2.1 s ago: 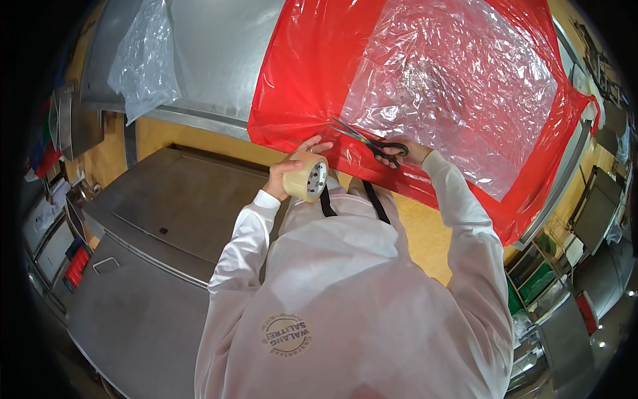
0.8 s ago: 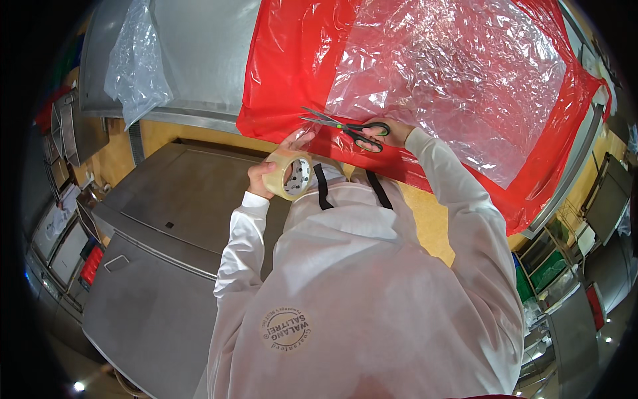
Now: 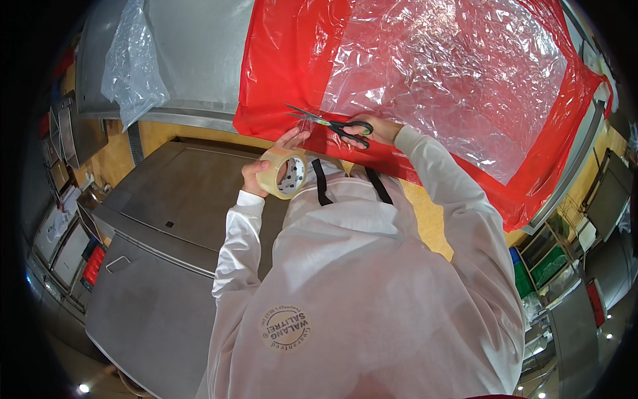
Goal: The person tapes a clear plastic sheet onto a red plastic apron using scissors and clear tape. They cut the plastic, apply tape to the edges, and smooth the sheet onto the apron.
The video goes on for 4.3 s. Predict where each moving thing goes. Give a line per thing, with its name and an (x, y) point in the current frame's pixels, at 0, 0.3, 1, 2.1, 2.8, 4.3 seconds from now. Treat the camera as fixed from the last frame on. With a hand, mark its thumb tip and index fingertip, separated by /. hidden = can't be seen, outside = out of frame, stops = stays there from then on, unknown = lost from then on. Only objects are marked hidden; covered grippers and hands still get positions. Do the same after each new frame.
roll of clear tape: (282, 173) (280, 173) (235, 222) (290, 378) (262, 274) (260, 31)
black-handled scissors: (335, 126) (335, 126) (314, 147) (392, 386) (530, 209) hidden
left hand: (252, 175)/(286, 137) (252, 174)/(289, 136) (200, 235)/(229, 162) (250, 393)/(257, 387) (224, 306)/(232, 187) (234, 16)/(259, 2)
right hand: (345, 129)/(348, 142) (344, 129)/(349, 139) (350, 136)/(324, 166) (402, 322)/(383, 289) (518, 208)/(515, 215) (327, 161)/(333, 141)

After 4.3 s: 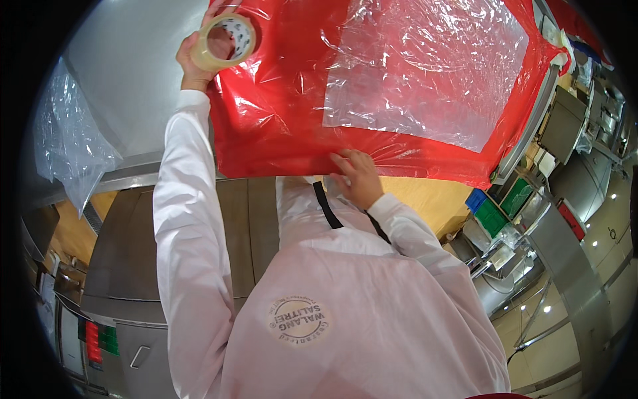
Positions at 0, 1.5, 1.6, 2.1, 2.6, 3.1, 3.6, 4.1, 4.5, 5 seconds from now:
roll of clear tape: (225, 41) (258, 5) (263, 4) (262, 22) (349, 167) (342, 163) (506, 190) (506, 206) (504, 221) (487, 214)
red plastic apron: (389, 75) (390, 49) (393, 48) (390, 40) (390, 40) (390, 41) (423, 43) stops
left hand: (192, 27)/(217, 3) outside outside (229, 8)/outside (345, 151)/(358, 131) (341, 141)/(350, 141) (513, 195)/(517, 158) (514, 167)/(511, 165) (498, 179)/(489, 193) (516, 174)/(513, 175)
right hand: (334, 177)/(335, 156) (300, 146)/(313, 112) (295, 148)/(311, 113) (327, 129)/(342, 95) (445, 159)/(449, 154) (463, 156)/(462, 156) (503, 199)/(504, 184) (502, 213)/(503, 204) (499, 231)/(499, 225) (485, 222)/(482, 219)

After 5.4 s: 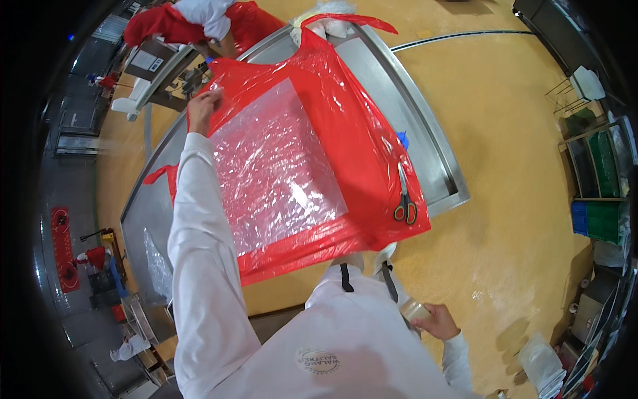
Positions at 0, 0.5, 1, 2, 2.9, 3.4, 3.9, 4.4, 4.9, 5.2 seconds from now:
roll of clear tape: (416, 313) (377, 278) (363, 265) (362, 262) (365, 253) (360, 247) (358, 244) (362, 248) (356, 243) (357, 238)
left hand: (218, 89)/(221, 91) (291, 77)/(290, 78) (291, 73)/(292, 73) (290, 72)/(289, 74) (294, 71)/(286, 72) (292, 77)/(283, 71) (338, 134)/(319, 119) (354, 160)/(332, 146) (364, 190)/(343, 175) (359, 185)/(338, 170)
right hand: (411, 323)/(413, 315) (376, 276)/(382, 287) (361, 263)/(365, 271) (358, 260)/(363, 268) (361, 242)/(369, 262) (359, 236)/(369, 256) (354, 232)/(365, 251) (357, 233)/(365, 248) (348, 239)/(353, 241) (353, 233)/(354, 234)

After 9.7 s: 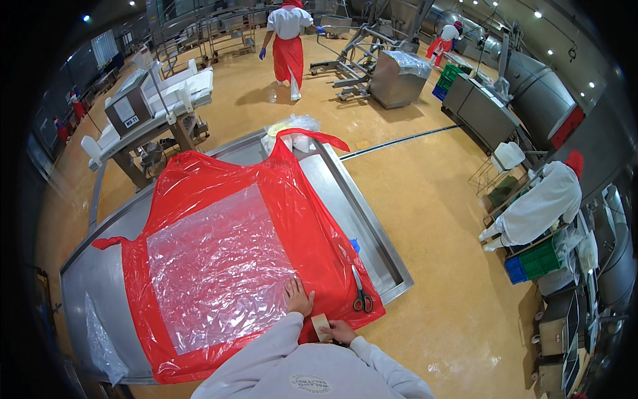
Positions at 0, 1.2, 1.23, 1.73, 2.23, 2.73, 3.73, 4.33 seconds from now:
roll of clear tape: (322, 328) (322, 335) (322, 338) (332, 342) (326, 340) (321, 350) stops
black-handled scissors: (360, 291) (360, 291) (360, 291) (360, 291) (360, 291) (362, 292) (340, 304) (338, 305)
left hand: (313, 292)/(295, 278) (309, 283)/(293, 265) (310, 285)/(293, 267) (310, 283)/(292, 265) (320, 330)/(323, 326) (308, 338)/(317, 331) (308, 341)/(316, 322) (308, 343)/(317, 324)
right hand: (319, 329)/(319, 329) (320, 333)/(323, 334) (321, 334)/(324, 336) (330, 331)/(327, 336) (340, 315)/(343, 325) (366, 304)/(376, 303) (349, 294)/(359, 304) (351, 300)/(357, 303)

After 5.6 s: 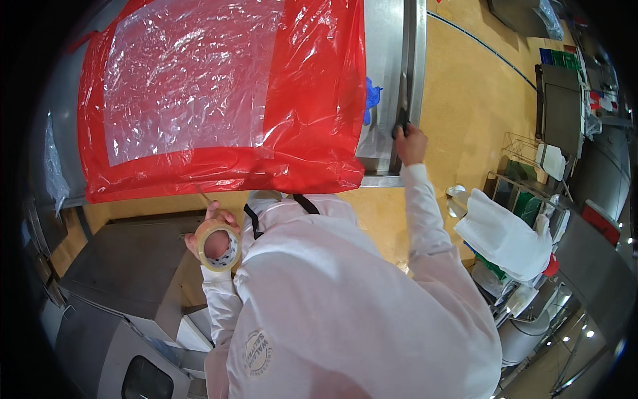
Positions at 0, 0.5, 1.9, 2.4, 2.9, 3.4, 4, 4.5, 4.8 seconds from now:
roll of clear tape: (218, 245) (218, 278) (139, 226) (134, 232) (114, 217) (112, 219) (98, 201) (86, 195) (83, 185)
black-handled scissors: (403, 110) (387, 99) (387, 99) (387, 99) (387, 99) (387, 99) (387, 99) hidden hidden
red plastic apron: (214, 90) (214, 90) (173, 103) (195, 110) (199, 98) (199, 98) (199, 98) (189, 103) (190, 87)
left hand: (188, 238)/(218, 201) (192, 281)/(207, 240) (121, 233)/(127, 198) (117, 227)/(135, 200) (99, 212)/(116, 186) (95, 217)/(110, 190) (85, 197)/(102, 172) (76, 189)/(92, 168) (72, 179)/(90, 161)
right hand: (395, 127)/(401, 128) (336, 149)/(341, 127) (221, 174)/(226, 168) (232, 168)/(245, 166) (279, 153)/(290, 156) (235, 128)/(246, 105) (165, 199)/(167, 182) (133, 200)/(141, 191) (123, 197)/(131, 190)

